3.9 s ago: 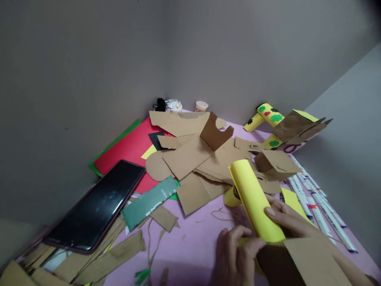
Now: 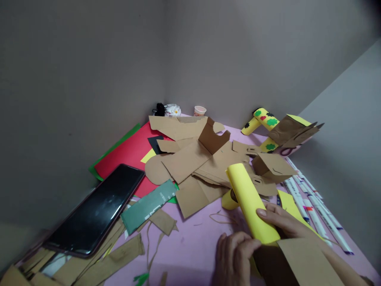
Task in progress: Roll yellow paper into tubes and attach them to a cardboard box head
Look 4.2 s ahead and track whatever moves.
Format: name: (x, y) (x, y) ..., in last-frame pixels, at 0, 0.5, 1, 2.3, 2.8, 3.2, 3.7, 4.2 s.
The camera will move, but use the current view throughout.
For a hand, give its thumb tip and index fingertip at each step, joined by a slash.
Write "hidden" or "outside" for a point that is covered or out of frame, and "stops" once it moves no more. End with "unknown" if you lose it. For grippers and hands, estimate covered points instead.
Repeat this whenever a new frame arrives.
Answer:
rolled yellow paper sheet: (251, 204) (251, 204) (251, 203) hidden (254, 188) (250, 185) (245, 182) (248, 184)

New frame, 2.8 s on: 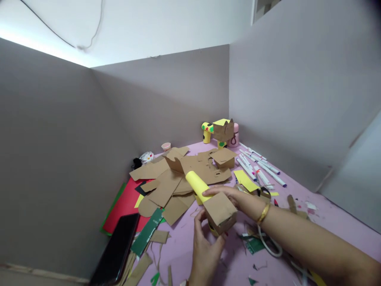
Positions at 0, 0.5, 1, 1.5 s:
left hand: (223, 230)/(208, 211) (220, 230)/(204, 211) (219, 229)/(203, 212) (217, 239)/(197, 218)

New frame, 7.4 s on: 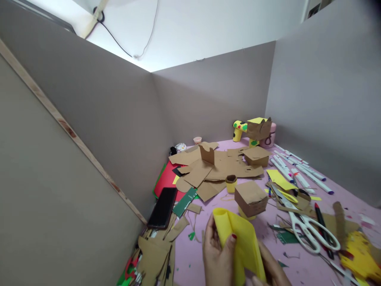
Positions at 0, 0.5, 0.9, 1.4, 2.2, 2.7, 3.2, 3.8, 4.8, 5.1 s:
rolled yellow paper sheet: (239, 245) (224, 247) (207, 242) (216, 246) (210, 246) (213, 241) (209, 240) (220, 237) (212, 241) (212, 241)
left hand: (232, 233)/(216, 213) (218, 233)/(208, 225) (198, 225)/(190, 224) (209, 229)/(193, 226) (200, 226)/(185, 222) (182, 248)/(184, 233) (194, 249)/(193, 250) (182, 242)/(194, 249) (200, 252)/(203, 248) (202, 255)/(203, 253)
right hand: (252, 273)/(238, 235) (250, 259)/(234, 235) (228, 276)/(219, 249) (225, 249)/(224, 259) (221, 256)/(219, 249) (228, 260)/(227, 261) unknown

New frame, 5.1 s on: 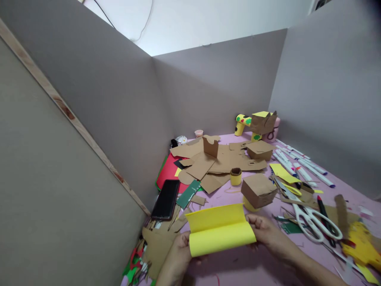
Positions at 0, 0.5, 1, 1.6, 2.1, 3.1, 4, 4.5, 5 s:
rolled yellow paper sheet: (220, 231) (222, 224) (220, 215) (211, 201) (214, 166) (241, 154) (248, 154) (242, 160) (239, 164)
left hand: (210, 244)/(210, 243) (195, 230)/(188, 214) (190, 225)/(187, 214) (207, 196)/(203, 191) (210, 163)/(208, 160) (243, 146)/(240, 145) unknown
right hand: (237, 232)/(245, 234) (240, 233)/(243, 233) (237, 229)/(236, 227) (222, 213)/(224, 217) (288, 187)/(287, 205) (247, 154)/(245, 146) (245, 156)/(241, 147) (240, 156)/(240, 156) (238, 160)/(242, 162)

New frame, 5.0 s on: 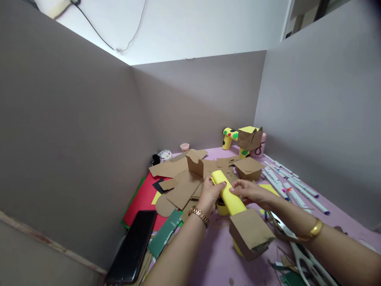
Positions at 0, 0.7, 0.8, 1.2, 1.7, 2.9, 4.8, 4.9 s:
rolled yellow paper sheet: (228, 193) (228, 197) (228, 197) (228, 198) (229, 199) (228, 193) outside outside
left hand: (227, 183)/(218, 178) (225, 188)/(215, 178) (226, 188)/(215, 179) (226, 189)/(217, 181) (220, 184)/(216, 181) (228, 186)/(213, 172) outside outside

